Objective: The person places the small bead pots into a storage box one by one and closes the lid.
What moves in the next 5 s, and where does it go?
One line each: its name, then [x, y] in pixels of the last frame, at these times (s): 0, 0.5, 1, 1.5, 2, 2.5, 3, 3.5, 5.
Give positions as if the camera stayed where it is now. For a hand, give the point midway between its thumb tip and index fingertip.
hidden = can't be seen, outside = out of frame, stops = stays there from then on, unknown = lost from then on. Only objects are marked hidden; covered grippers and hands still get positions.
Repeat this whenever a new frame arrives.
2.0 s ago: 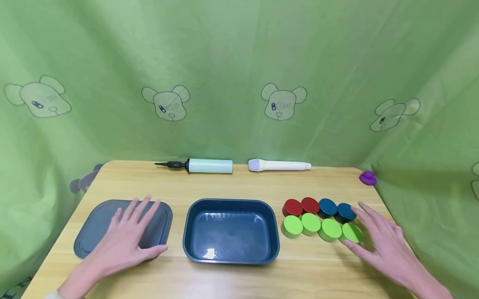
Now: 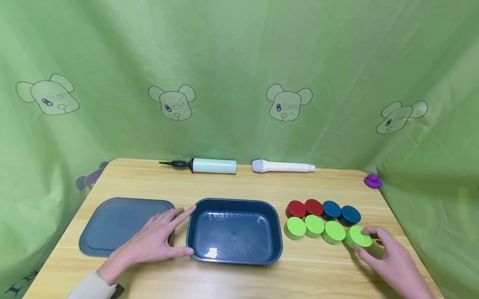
green bead pot: [358, 238] [351, 230] [327, 224] [293, 219] [263, 214] [240, 214] [223, 217] [214, 218] [207, 216]
right hand: [366, 239] [360, 232] [337, 227] [305, 219] [275, 215] [252, 215] [235, 218] [227, 218] [231, 212]

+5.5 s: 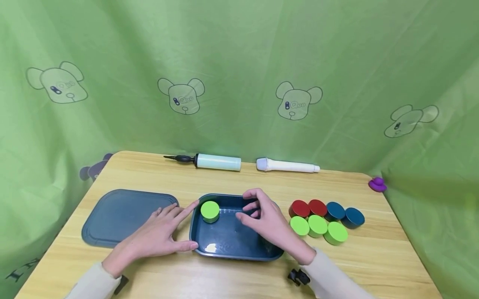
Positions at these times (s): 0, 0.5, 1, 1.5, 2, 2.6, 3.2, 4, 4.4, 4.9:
green bead pot: [336, 233] [336, 233] [336, 233] [336, 233] [336, 233] [338, 233] [338, 233] [344, 229] [332, 222] [303, 214]
right hand: [252, 204] [269, 203] [300, 208] [332, 212] [347, 225] [344, 230] [344, 232] [352, 227] [342, 220] [312, 216]

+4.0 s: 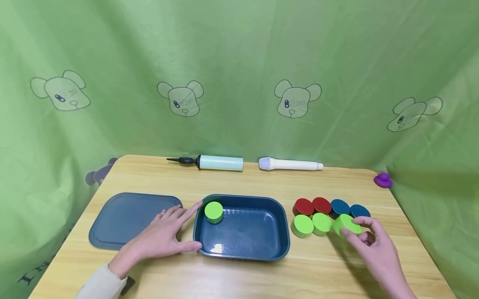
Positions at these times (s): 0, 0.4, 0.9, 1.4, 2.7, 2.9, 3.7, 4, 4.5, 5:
green bead pot: [347, 226] [334, 219] [305, 212] [272, 213] [236, 215] [235, 215] stops
right hand: [356, 224] [346, 218] [315, 214] [283, 215] [247, 217] [247, 217] [251, 211] [255, 208] [268, 208] [294, 208]

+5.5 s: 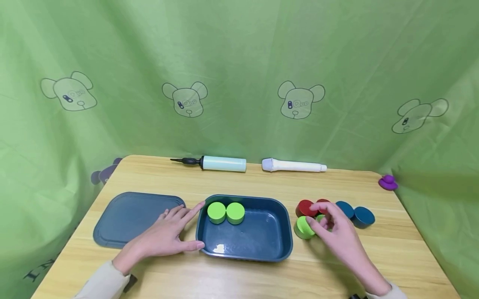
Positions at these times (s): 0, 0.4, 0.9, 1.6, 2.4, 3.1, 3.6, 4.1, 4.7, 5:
green bead pot: [322, 222] [322, 222] [325, 225] [325, 225] [330, 227] [327, 223] [310, 218] [289, 216] [267, 214] [260, 214]
right hand: [319, 212] [331, 216] [335, 226] [333, 226] [339, 225] [337, 221] [321, 217] [300, 216] [278, 215] [271, 215]

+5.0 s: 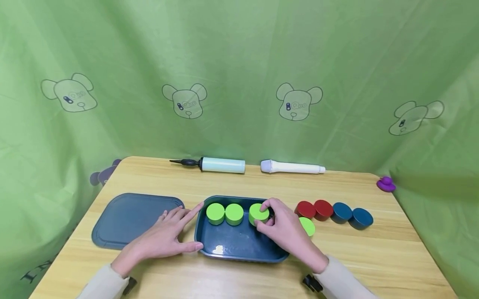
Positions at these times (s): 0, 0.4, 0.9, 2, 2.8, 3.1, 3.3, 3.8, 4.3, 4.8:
green bead pot: [307, 226] [307, 226] [307, 226] [307, 226] [307, 226] [304, 227] [304, 226] [302, 231] [303, 227] [299, 217]
right hand: [270, 216] [264, 216] [264, 216] [279, 211] [309, 223] [314, 227] [312, 230] [310, 234] [313, 227] [309, 218]

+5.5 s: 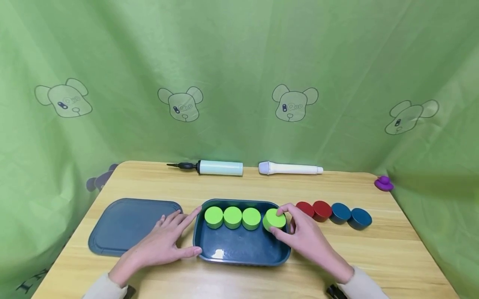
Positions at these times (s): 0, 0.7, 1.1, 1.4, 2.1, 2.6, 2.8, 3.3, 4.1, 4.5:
right hand: [284, 222] [280, 227] [281, 227] [284, 223] [284, 219] [306, 212] [318, 211] [347, 212] [369, 217] [367, 216]

